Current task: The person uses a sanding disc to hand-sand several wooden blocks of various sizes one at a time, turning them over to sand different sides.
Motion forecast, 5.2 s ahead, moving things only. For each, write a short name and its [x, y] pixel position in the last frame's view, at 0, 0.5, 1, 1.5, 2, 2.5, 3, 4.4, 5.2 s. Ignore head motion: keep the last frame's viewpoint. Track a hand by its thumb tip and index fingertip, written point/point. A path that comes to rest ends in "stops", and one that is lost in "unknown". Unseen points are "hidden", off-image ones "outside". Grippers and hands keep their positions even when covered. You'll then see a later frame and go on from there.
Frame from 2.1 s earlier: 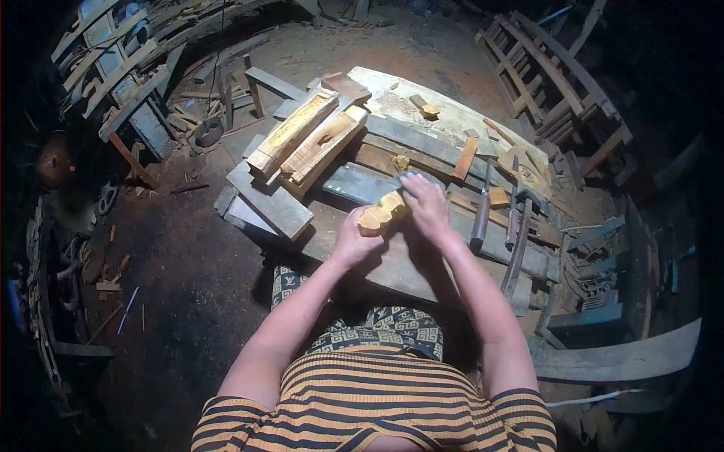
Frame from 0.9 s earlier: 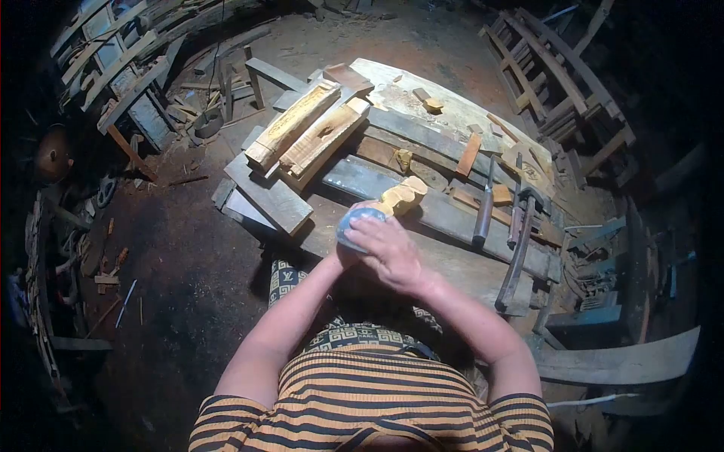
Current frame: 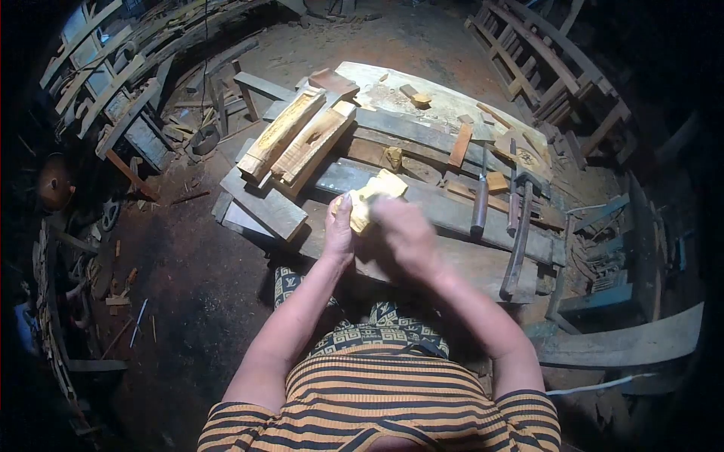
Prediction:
round blue-grey sanding disc: [382, 208] [375, 190] [366, 204] [353, 223] [423, 229] [425, 229] [426, 228] [429, 197] [386, 190]
notched yellow wooden block: [374, 197] [357, 208] [375, 192] [377, 193] [375, 182] [398, 116] [389, 118] stops
tapered yellow wooden block: [393, 156] [393, 156] [393, 156] [393, 156] [393, 156] [393, 156] [393, 156] [369, 196] [361, 212]
left hand: [347, 197]/[352, 193] [330, 200]/[353, 205] [326, 204]/[351, 211] [326, 203]/[353, 208] [336, 177]/[356, 182] [387, 100]/[391, 104] [370, 117]/[356, 114] [350, 211]/[341, 215] [372, 237]/[347, 208]
right hand: [388, 230]/[377, 208] [379, 220]/[372, 194] [367, 231]/[363, 205] [361, 247]/[353, 221] [421, 246]/[422, 224] [420, 251]/[420, 228] [419, 252]/[421, 228] [432, 219]/[433, 198] [379, 205]/[378, 188]

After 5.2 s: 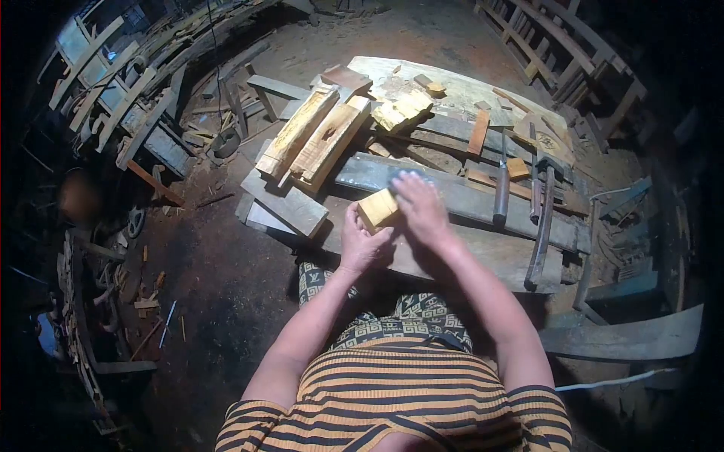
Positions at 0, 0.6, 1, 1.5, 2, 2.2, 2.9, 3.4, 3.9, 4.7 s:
round blue-grey sanding disc: [404, 182] [371, 214] [380, 204] [436, 182] [377, 233] [414, 199] [372, 241] [422, 177] [413, 193] [365, 235]
tapered yellow wooden block: [381, 206] [398, 194] [401, 193] [390, 204] [408, 213] [394, 224] [408, 215] [404, 220] [385, 216] [406, 215]
left hand: [392, 230]/[366, 203] [386, 228]/[366, 204] [389, 230]/[363, 203] [387, 226]/[367, 199] [392, 250]/[384, 219] [389, 247]/[379, 217] [393, 248]/[382, 221] [389, 244]/[384, 211] [396, 246]/[354, 193] [395, 248]/[374, 218]
right hand: [398, 198]/[396, 180] [370, 233]/[363, 214] [377, 226]/[370, 205] [431, 177]/[426, 168] [373, 257]/[366, 234] [409, 212]/[406, 195] [371, 263]/[363, 241] [424, 190]/[420, 172] [409, 210]/[406, 193] [367, 249]/[360, 230]

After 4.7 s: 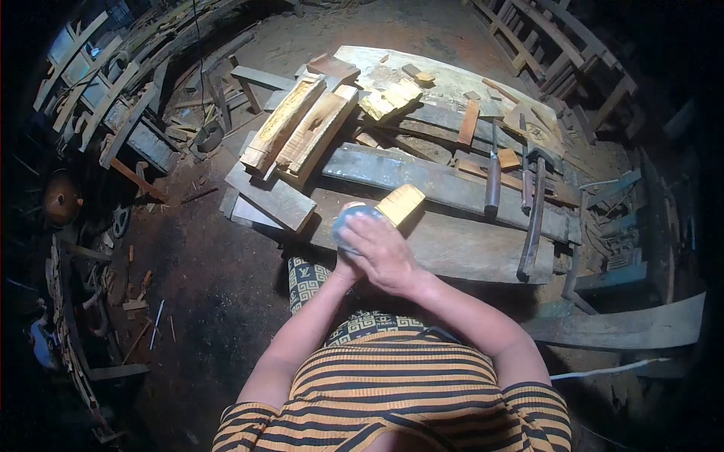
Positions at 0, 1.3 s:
round blue-grey sanding disc: [356, 228] [412, 184]
tapered yellow wooden block: [397, 207] [374, 204]
left hand: [386, 241]/[364, 210] [374, 210]/[352, 198]
right hand: [359, 244]/[350, 224] [408, 200]/[406, 184]

